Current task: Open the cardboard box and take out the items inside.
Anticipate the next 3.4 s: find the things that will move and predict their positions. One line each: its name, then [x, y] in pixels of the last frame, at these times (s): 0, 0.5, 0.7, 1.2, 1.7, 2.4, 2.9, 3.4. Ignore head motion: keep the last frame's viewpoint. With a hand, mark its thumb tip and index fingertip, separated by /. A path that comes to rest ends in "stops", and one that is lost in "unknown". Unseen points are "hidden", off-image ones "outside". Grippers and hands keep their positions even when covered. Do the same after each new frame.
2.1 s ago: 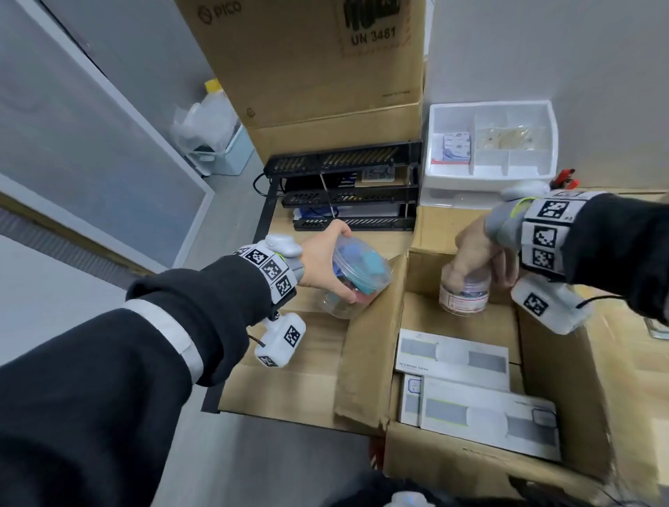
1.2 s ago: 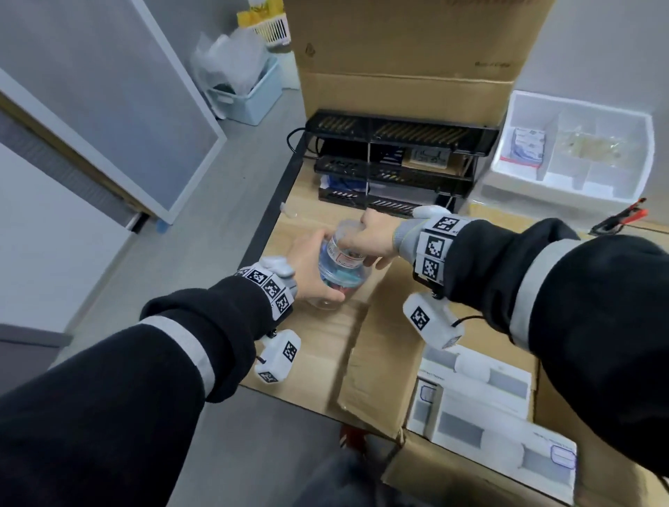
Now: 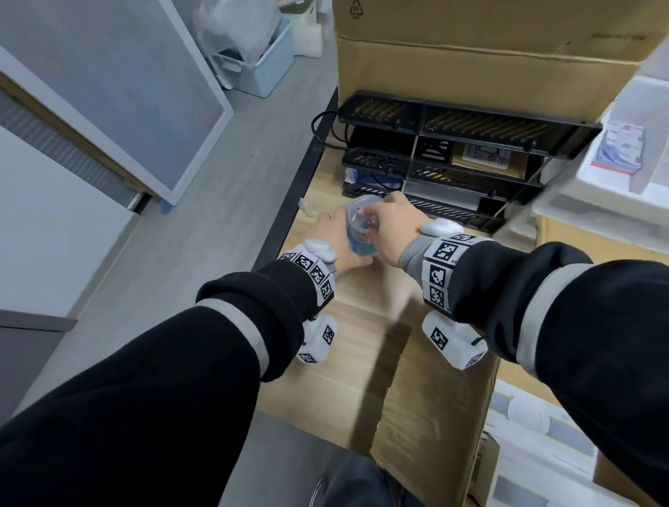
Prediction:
large clear tub of colorful clips: [362, 240] [366, 219] [366, 217] stops
small clear jar of pins: [364, 216] [370, 193] stops
white product box: [535, 418] [535, 418] [535, 418] [535, 418] [535, 418] [587, 442] [597, 447] [667, 452]
left hand: [374, 257]/[347, 217] [387, 232]/[359, 199] [389, 235]/[360, 205] [351, 263]/[341, 252] [541, 325]/[482, 330] [569, 362]/[530, 386] [575, 365]/[539, 385] [615, 355]/[549, 356]
right hand: [371, 232]/[363, 213] [373, 202]/[375, 194] [378, 205]/[371, 194] [427, 184]/[413, 168] [560, 385]/[558, 388] [628, 480]/[611, 437] [639, 500]/[609, 428] outside/[664, 427]

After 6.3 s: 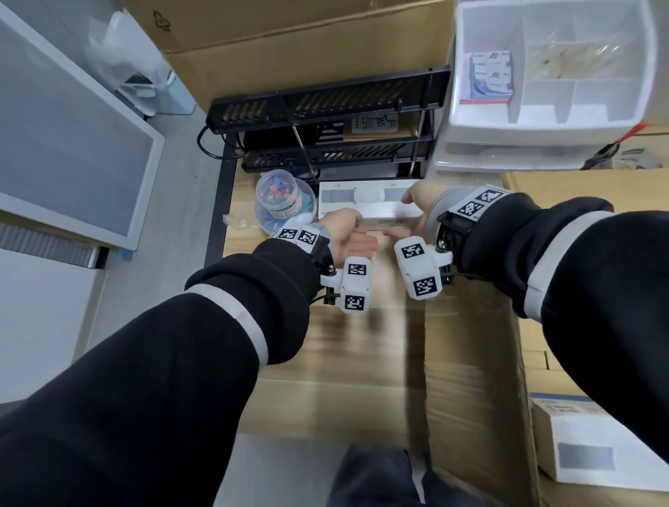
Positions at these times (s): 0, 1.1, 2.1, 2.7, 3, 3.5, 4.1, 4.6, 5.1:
white product box with purple sticker: [617, 452] [617, 452] [598, 448] [587, 441] [586, 442] [589, 442] [585, 445] [588, 445] [619, 452]
white product box stacked with a blue box: [517, 432] [517, 432] hidden hidden hidden hidden hidden hidden [620, 406]
left hand: [360, 220]/[367, 232] [637, 384]/[599, 365] [581, 451]/[530, 407] [556, 453]/[525, 421] [579, 473]/[537, 418] [579, 474]/[532, 422] [590, 464]/[541, 400] [606, 480]/[547, 391] [610, 470]/[572, 393]
right hand: [394, 202]/[395, 217] outside [624, 383]/[629, 383] [621, 380]/[623, 376] [597, 383]/[606, 391] [601, 382]/[607, 373] [589, 377]/[595, 372] [575, 390]/[607, 417] [604, 370]/[650, 405]

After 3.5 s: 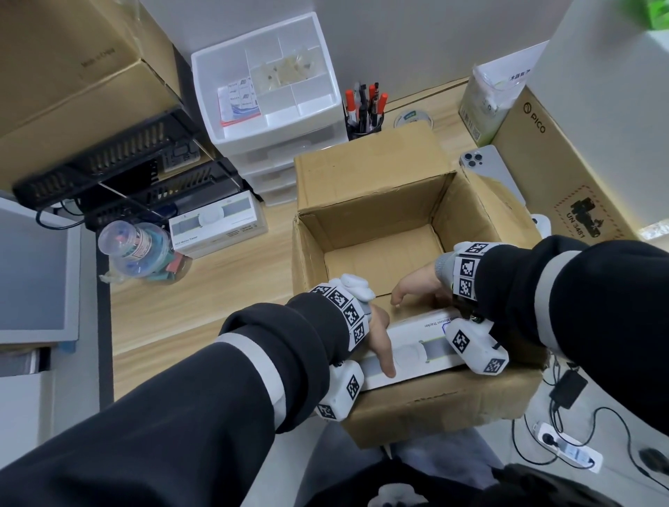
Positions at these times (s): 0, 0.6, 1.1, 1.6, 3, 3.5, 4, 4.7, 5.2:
white product box with purple sticker: [410, 352] [412, 356] [411, 355] [416, 351] [165, 178] [110, 204] [166, 238] [190, 232] [189, 244]
white product box stacked with a blue box: hidden hidden hidden [417, 315] [206, 270] [122, 252] [166, 272] [186, 260] [185, 272]
left hand: [394, 379]/[379, 355] [405, 369]/[387, 335] [408, 376]/[390, 325] [402, 366]/[395, 319] [175, 177]/[199, 180] [126, 201]/[149, 210] [185, 231]/[205, 241] [203, 230]/[213, 243] [200, 244]/[212, 256]
right hand: [398, 302]/[419, 293] [395, 301]/[415, 296] [388, 315]/[425, 328] [390, 291]/[420, 305] [136, 176]/[178, 195] [139, 201]/[171, 218] [195, 225]/[204, 248] [209, 216]/[223, 234] [208, 232]/[224, 249]

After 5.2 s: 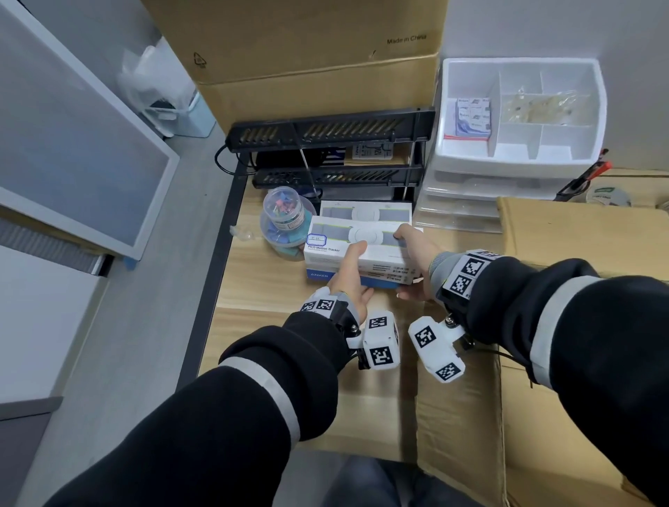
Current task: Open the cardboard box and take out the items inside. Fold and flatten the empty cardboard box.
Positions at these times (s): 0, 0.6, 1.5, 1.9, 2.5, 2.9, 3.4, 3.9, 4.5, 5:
white product box with purple sticker: [363, 240] [361, 246] [365, 215] [364, 211] [373, 211] stops
white product box stacked with a blue box: [363, 271] [360, 270] [358, 254] [359, 254] [371, 278] stops
left hand: [371, 244]/[358, 255] [364, 245]/[360, 269] [355, 257]/[355, 277] [353, 259]/[349, 278] [369, 271]/[361, 301] [398, 271]/[377, 287] [397, 271]/[397, 275] [433, 268]/[427, 279] [531, 304]/[497, 313] [488, 314]/[481, 308]
right hand: [389, 237]/[394, 258] [387, 243]/[394, 256] [396, 216]/[402, 231] [401, 211]/[403, 220] [399, 222]/[399, 231] [430, 222]/[435, 221] [528, 231]/[523, 237] [525, 221]/[517, 228] [586, 262]/[570, 286] [572, 330]/[570, 346]

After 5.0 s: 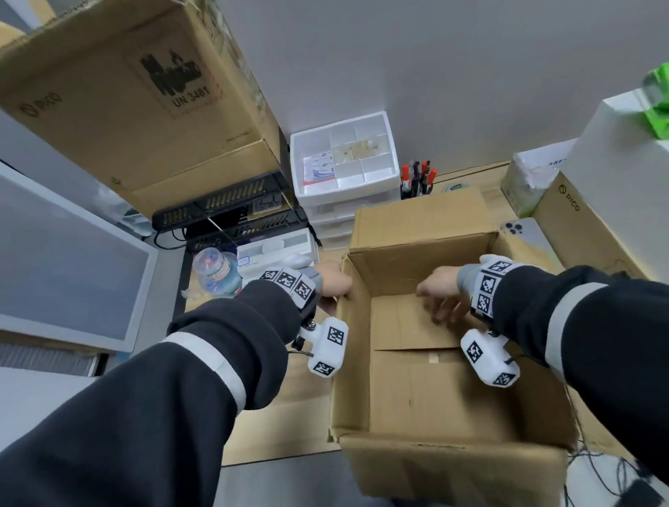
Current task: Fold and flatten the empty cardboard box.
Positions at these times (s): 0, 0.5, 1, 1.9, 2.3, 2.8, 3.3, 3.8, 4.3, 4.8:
brown SF Express cardboard box: [452, 345] [444, 341] [452, 329] [445, 325] [434, 292] [441, 266] [426, 257] [423, 253] [420, 251] [412, 254]
left hand: [347, 298]/[345, 295] [329, 291]/[330, 288] [321, 274]/[324, 272] [302, 262]/[309, 259] [282, 253]/[287, 255] [277, 233]/[285, 252] [297, 212]/[301, 213] [292, 214]/[296, 229] [268, 256]/[297, 234] [280, 260]/[296, 246]
right hand: [416, 293]/[425, 307] [384, 309]/[400, 307] [384, 305]/[399, 307] [375, 312]/[385, 314] [398, 183]/[408, 182] [446, 165]/[433, 160] [462, 184]/[469, 186] [456, 219]/[443, 193] [458, 221]/[458, 203] [450, 244]/[443, 215]

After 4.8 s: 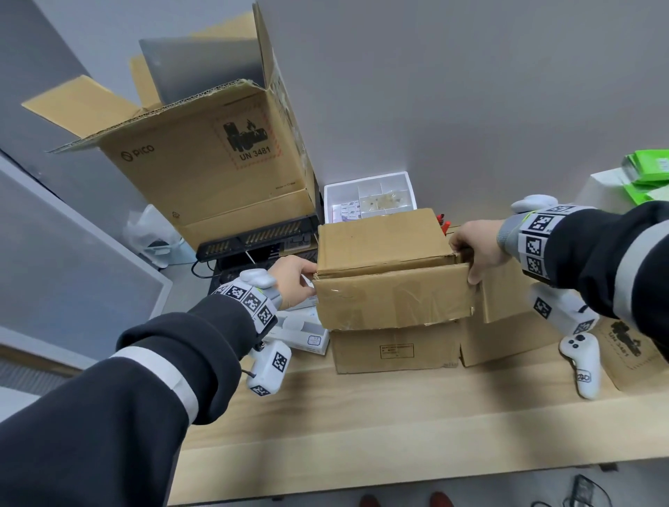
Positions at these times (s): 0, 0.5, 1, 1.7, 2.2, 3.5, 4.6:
brown SF Express cardboard box: [429, 295] [424, 309] [426, 306] [427, 299] [434, 298] [384, 284] [386, 310]
left hand: [316, 290]/[331, 278] [332, 306]/[341, 287] [340, 275]/[347, 251] [347, 273]/[343, 239] [351, 262]/[355, 269] [306, 208]/[305, 207] [319, 227]/[332, 231]
right hand: [469, 284]/[461, 259] [461, 291]/[456, 264] [447, 292]/[452, 245] [431, 273]/[457, 230] [431, 258]/[457, 223] [495, 239]/[521, 238] [457, 253]/[461, 259]

